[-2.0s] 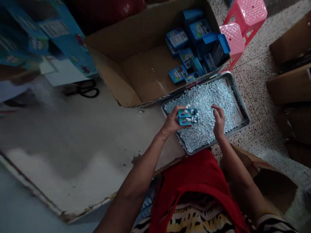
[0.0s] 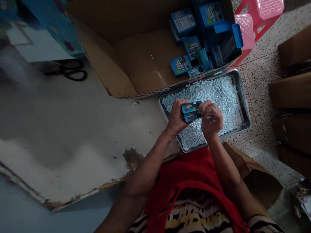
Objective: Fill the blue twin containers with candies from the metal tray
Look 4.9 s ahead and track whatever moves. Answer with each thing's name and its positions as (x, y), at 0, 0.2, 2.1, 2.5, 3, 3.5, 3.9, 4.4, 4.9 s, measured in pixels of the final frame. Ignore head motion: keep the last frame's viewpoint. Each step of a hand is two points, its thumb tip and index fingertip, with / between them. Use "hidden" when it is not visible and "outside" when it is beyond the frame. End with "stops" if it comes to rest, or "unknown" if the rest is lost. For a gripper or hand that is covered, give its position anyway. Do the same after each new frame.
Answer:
pair of blue candy containers: (191, 111) (191, 112) (112, 115) stops
blue candy container: (196, 71) (196, 71) (200, 69) (175, 48) (181, 74) (161, 114) (183, 116) (192, 114) (193, 114)
blue candy container: (204, 60) (204, 60) (207, 49) (215, 49) (190, 81) (169, 121) (185, 123) (193, 119) (194, 122)
left hand: (198, 117)/(190, 104) (193, 116)/(189, 104) (198, 75)/(204, 64) (185, 44)/(175, 41) (202, 88)/(185, 71) (171, 121)/(160, 114) (189, 126)/(180, 114) (195, 123)/(188, 110) (196, 124)/(193, 110)
right hand: (213, 107)/(206, 119) (214, 107)/(206, 120) (205, 53)/(209, 47) (211, 55)/(221, 46) (201, 98)/(194, 80) (219, 124)/(219, 118) (224, 119)/(224, 115) (222, 103)/(213, 106) (236, 102)/(218, 102)

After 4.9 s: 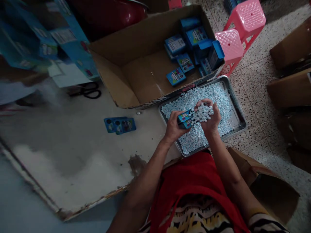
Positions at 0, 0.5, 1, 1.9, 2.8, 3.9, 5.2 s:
blue candy container: (185, 116) (184, 118) (177, 125) (157, 131) (155, 128) (172, 116) (184, 115)
blue candy container: (187, 124) (187, 124) (181, 131) (161, 137) (160, 134) (177, 122) (187, 122)
left hand: (189, 126)/(185, 113) (188, 127)/(185, 113) (181, 131)/(177, 120) (162, 139)/(156, 127) (162, 135)/(154, 123) (178, 125)/(171, 112) (189, 127)/(185, 110)
right hand: (215, 101)/(202, 103) (203, 105)/(195, 114) (190, 92)/(191, 89) (176, 100)/(178, 94) (181, 97)/(181, 90) unknown

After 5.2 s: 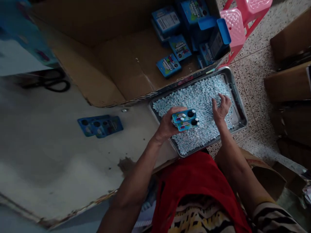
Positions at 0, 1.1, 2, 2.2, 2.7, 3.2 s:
left hand: (189, 130)/(184, 110) (190, 132)/(187, 116) (188, 127)/(180, 111) (185, 128)/(180, 113) (184, 131)/(182, 114) (185, 128)/(177, 112)
right hand: (213, 99)/(218, 95) (213, 102)/(198, 114) (199, 106)/(202, 103) (218, 104)/(206, 112) (223, 94)/(209, 101) (221, 103)/(214, 111)

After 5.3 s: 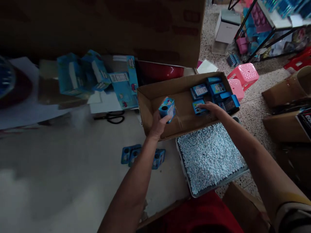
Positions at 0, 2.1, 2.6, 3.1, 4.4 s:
blue candy container: hidden hidden (216, 156) (222, 151) (223, 157)
blue candy container: (199, 107) hidden (217, 161) (223, 156) (224, 163)
right hand: (197, 109)/(200, 108) (227, 151)/(230, 146) (237, 151)/(234, 151) (252, 147)/(243, 146) (246, 154)/(238, 156)

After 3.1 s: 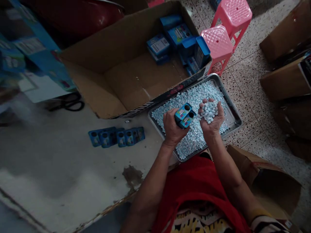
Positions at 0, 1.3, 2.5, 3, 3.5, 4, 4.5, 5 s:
blue candy container: (183, 113) (188, 119) (173, 122) (176, 120) (172, 123) (175, 123) (178, 128) (170, 120)
blue candy container: (188, 119) (191, 126) (176, 128) (179, 126) (175, 129) (177, 130) (179, 136) (173, 128)
left hand: (188, 122)/(180, 110) (199, 127)/(187, 115) (178, 130)/(171, 118) (186, 128)/(175, 115) (179, 130)/(168, 116) (180, 134)/(172, 121) (182, 135)/(177, 122) (182, 134)/(171, 119)
right hand: (218, 100)/(209, 102) (207, 109)/(198, 114) (199, 106)/(195, 109) (189, 109)/(179, 115) (193, 120)/(200, 111) (200, 113)/(193, 118) (192, 118)/(180, 113) (189, 122)/(193, 112)

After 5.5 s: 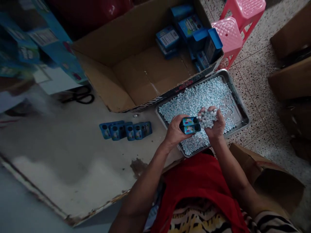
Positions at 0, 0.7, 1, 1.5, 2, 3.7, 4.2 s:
blue candy container: (190, 122) (189, 117) (189, 123) (182, 126) (183, 124) (102, 149) (102, 149)
blue candy container: (192, 129) (192, 125) (190, 131) (184, 134) (186, 132) (112, 150) (112, 150)
blue candy container: (213, 45) (213, 45) (213, 45) (213, 45) (213, 45) (211, 36) (228, 66)
blue candy container: (199, 39) (199, 39) (199, 39) (199, 39) (199, 39) (199, 39) (188, 39)
left hand: (194, 132)/(188, 117) (198, 129)/(188, 115) (194, 136)/(184, 119) (192, 140)/(181, 123) (190, 133)/(181, 122) (86, 115)/(60, 113) (188, 41)/(179, 25)
right hand: (218, 109)/(208, 113) (211, 121)/(201, 128) (213, 117)/(211, 109) (199, 114)/(202, 114) (198, 117)/(197, 127) (206, 39)/(213, 29) (234, 65)/(234, 65)

